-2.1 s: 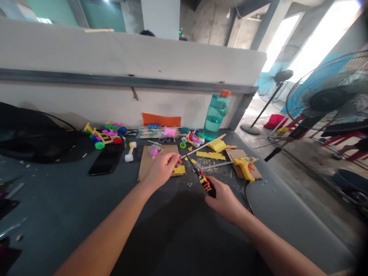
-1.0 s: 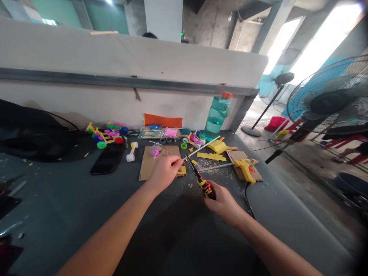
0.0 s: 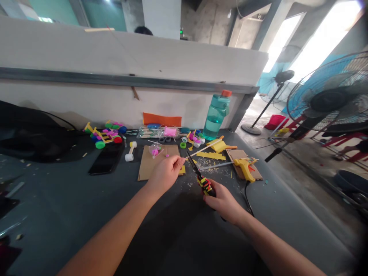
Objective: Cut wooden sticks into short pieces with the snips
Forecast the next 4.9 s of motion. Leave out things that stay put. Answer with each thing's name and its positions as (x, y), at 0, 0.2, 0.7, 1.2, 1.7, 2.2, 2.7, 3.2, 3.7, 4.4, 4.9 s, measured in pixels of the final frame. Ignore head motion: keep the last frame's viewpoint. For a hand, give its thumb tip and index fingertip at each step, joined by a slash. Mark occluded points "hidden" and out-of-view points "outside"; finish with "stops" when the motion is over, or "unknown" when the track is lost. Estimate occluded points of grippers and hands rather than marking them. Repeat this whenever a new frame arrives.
yellow and black snips: (205, 185) (205, 187) (205, 186) (207, 183) (205, 190) (204, 189) (203, 188) (202, 190) stops
thin wooden stick: (203, 148) (203, 148) (203, 149) (199, 140) (200, 139) (196, 147) (197, 148) (198, 149) (199, 150) (200, 149) (202, 149)
left hand: (183, 161)/(184, 166) (183, 159)/(183, 169) (182, 162)/(184, 168) (182, 157)/(184, 165) (181, 156)/(184, 158) (179, 158)/(179, 162) (179, 160)/(179, 162) (180, 158)/(180, 165) stops
right hand: (207, 198)/(201, 191) (206, 200)/(200, 193) (205, 200)/(199, 193) (208, 200)/(200, 186) (204, 205)/(197, 189) (205, 204)/(199, 194) (203, 203)/(198, 196) stops

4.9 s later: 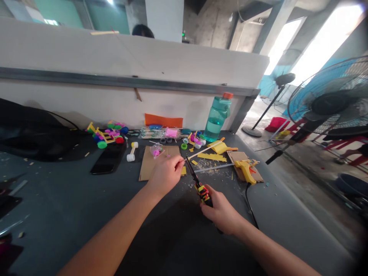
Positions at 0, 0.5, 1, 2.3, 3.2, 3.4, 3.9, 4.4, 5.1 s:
thin wooden stick: (204, 150) (204, 151) (204, 151) (205, 150) (189, 137) (192, 140) (195, 146) stops
left hand: (183, 162)/(184, 166) (183, 161)/(185, 165) (184, 162)/(186, 166) (186, 163)/(183, 170) (176, 154)/(179, 156) (175, 155)/(178, 159) (177, 158)/(179, 163) stops

